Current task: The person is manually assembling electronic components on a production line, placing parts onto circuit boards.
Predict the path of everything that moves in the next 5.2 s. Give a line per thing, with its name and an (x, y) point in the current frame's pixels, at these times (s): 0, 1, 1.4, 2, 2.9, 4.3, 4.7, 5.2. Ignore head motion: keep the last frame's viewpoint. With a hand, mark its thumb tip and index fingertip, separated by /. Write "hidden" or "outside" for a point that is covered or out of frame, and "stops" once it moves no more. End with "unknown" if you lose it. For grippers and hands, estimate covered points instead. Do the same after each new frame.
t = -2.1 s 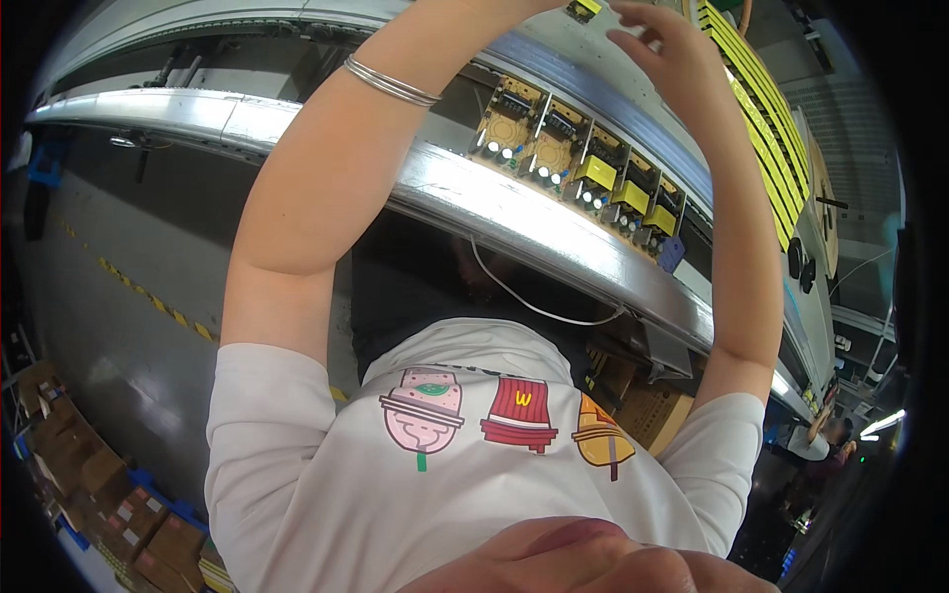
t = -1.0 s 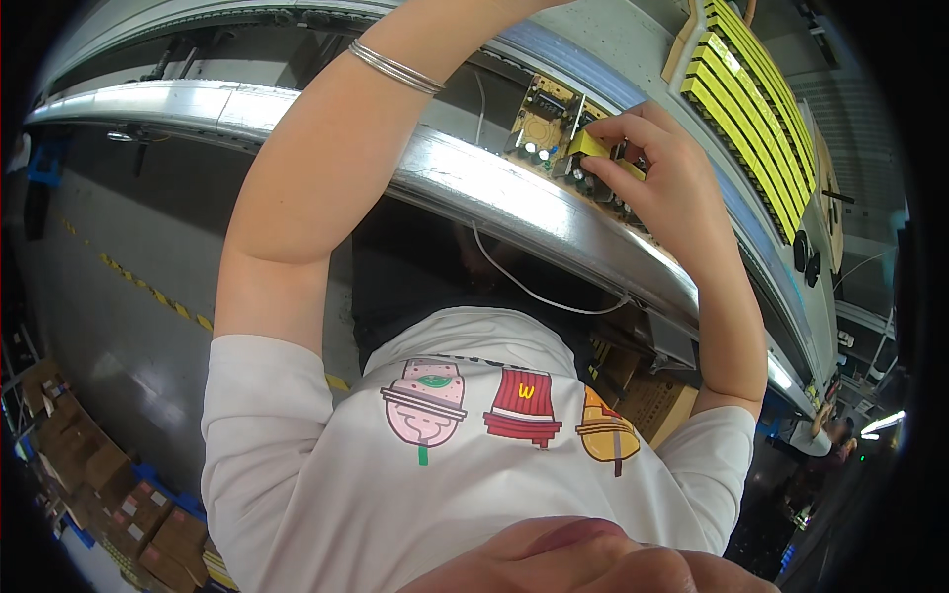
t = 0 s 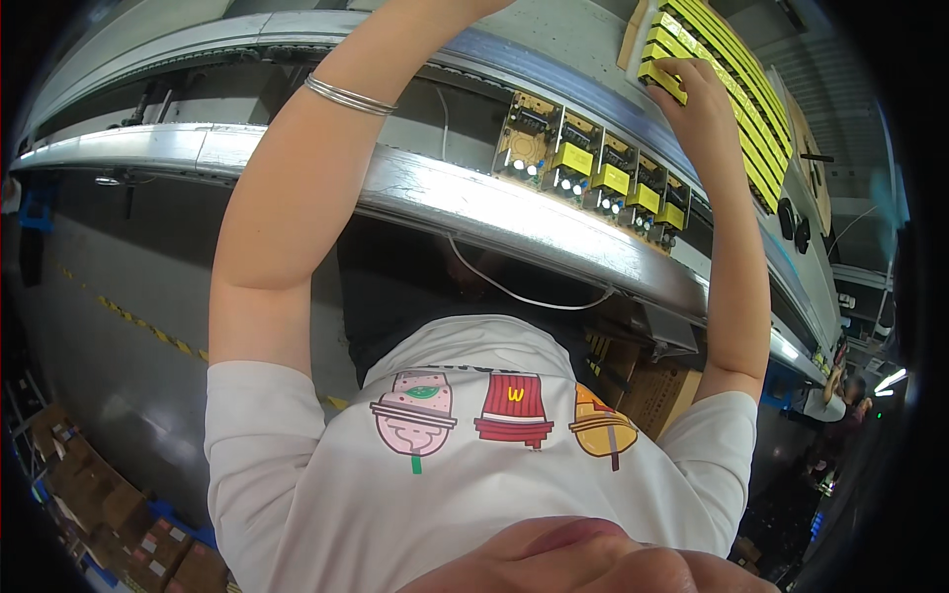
yellow transformer: (575, 159) (575, 159) (575, 159) (577, 160) (580, 164) (585, 164) (594, 170) (548, 155)
yellow transformer: (657, 74) (583, 137) (571, 154) (545, 148) (651, 208) (584, 169) (578, 164) (539, 153)
circuit board panel: (612, 175) (612, 175) (612, 175) (612, 175) (656, 210) (586, 166) (596, 170) (504, 136)
right hand: (656, 86)/(660, 66) (598, 155)/(595, 130) (580, 171)/(579, 145) (555, 149)/(558, 138) (703, 229)/(691, 240) (692, 225)/(672, 240) (698, 230)/(684, 248) (655, 200)/(637, 208)

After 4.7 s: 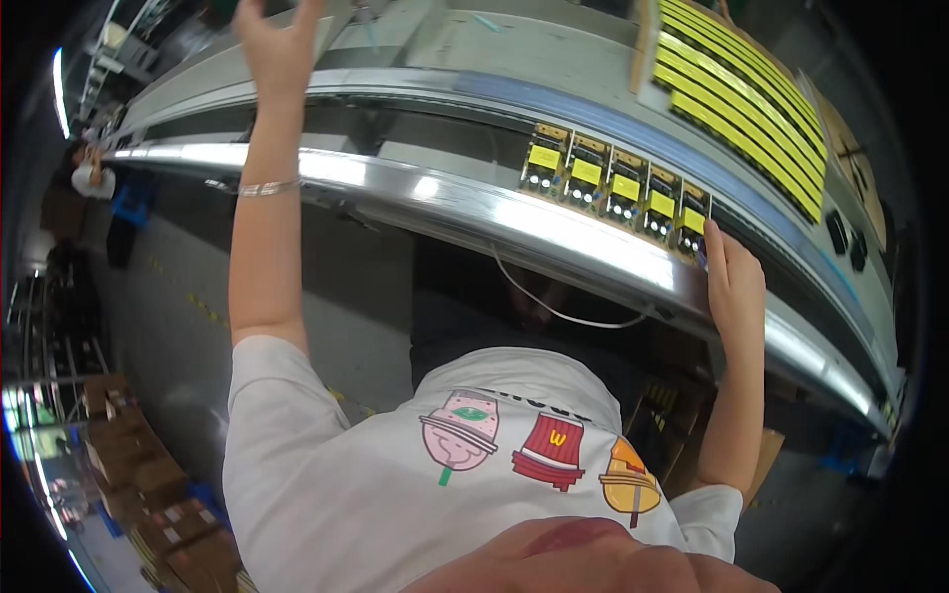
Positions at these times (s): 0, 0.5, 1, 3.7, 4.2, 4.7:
yellow transformer: (586, 172) (557, 168) (575, 185) stops
yellow transformer: (544, 157) (526, 159) (570, 185) stops
circuit board panel: (623, 188) (594, 184) (614, 198) stops
glue dispenser with blue nozzle: hidden hidden (629, 167) (614, 138) (609, 141) (605, 144)
left hand: outside outside (679, 81)/(669, 79) (645, 51)/(632, 62) unknown
right hand: (708, 225)/(708, 256) (672, 207)/(668, 225) (632, 244)/(632, 229) (603, 315)/(599, 303) unknown

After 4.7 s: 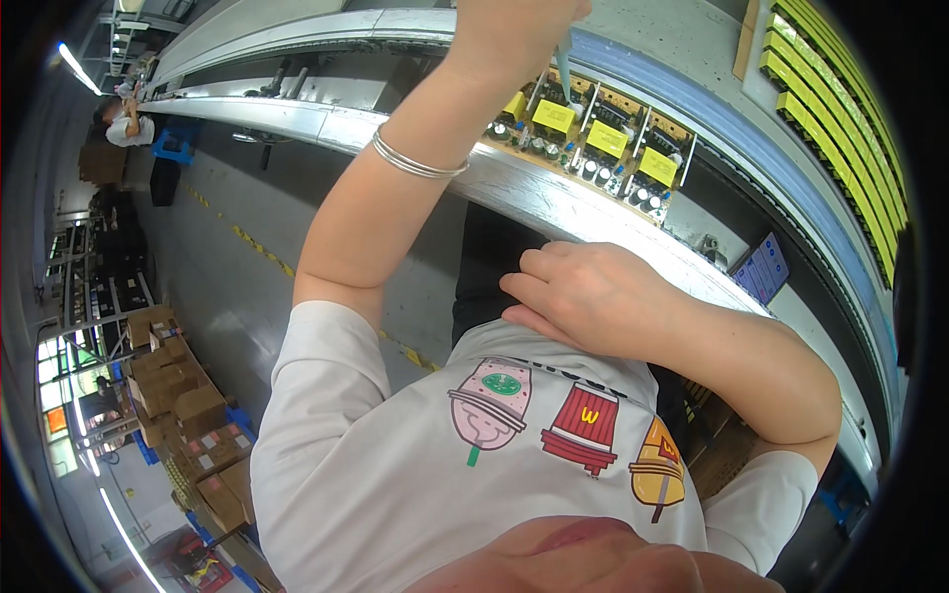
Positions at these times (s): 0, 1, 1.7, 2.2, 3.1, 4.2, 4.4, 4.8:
yellow transformer: (513, 105) (513, 105) (513, 105) (513, 105) (513, 105) (638, 158) (716, 210) (798, 283)
yellow transformer: (512, 105) (512, 105) (512, 105) (512, 105) (512, 105) (587, 134) (668, 179) (803, 300)
circuit board panel: (553, 120) (553, 120) (553, 120) (553, 120) (553, 120) (698, 198) (759, 251) (848, 355)
glue dispenser with blue nozzle: (560, 33) (540, 32) (505, 14) (528, 36) outside outside stops

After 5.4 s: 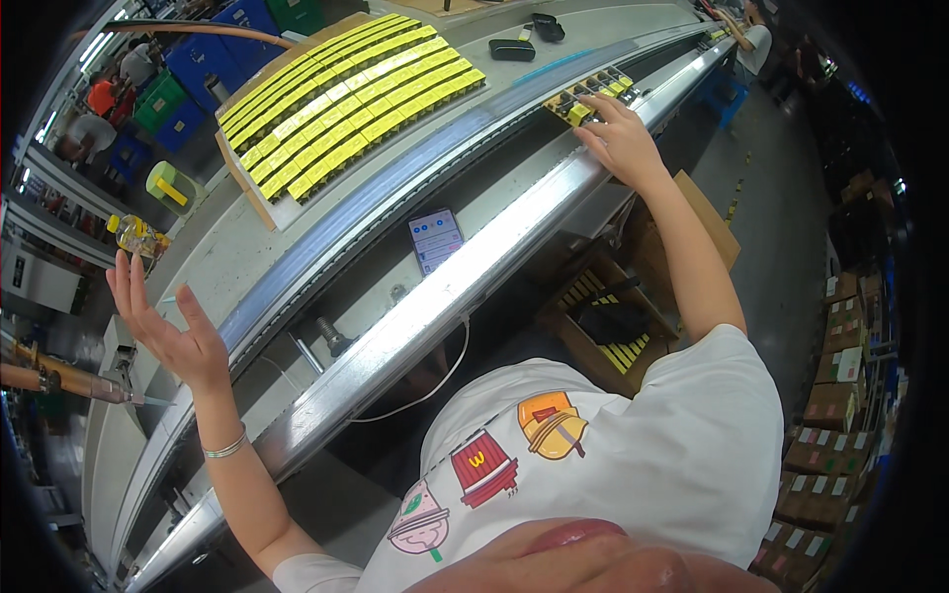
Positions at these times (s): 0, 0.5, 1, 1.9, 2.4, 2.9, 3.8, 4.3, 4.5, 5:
yellow transformer: (530, 140) (592, 96) (592, 96) (592, 96) hidden hidden hidden hidden hidden hidden
right hand: (576, 132)/(584, 134) (281, 252)/(276, 225) (286, 360)/(295, 338) (282, 360)/(290, 339) (293, 348)/(296, 329) (297, 316)/(306, 289) (300, 307)/(307, 288) (288, 314)/(284, 288) (294, 318)/(291, 290) (287, 320)/(292, 296)

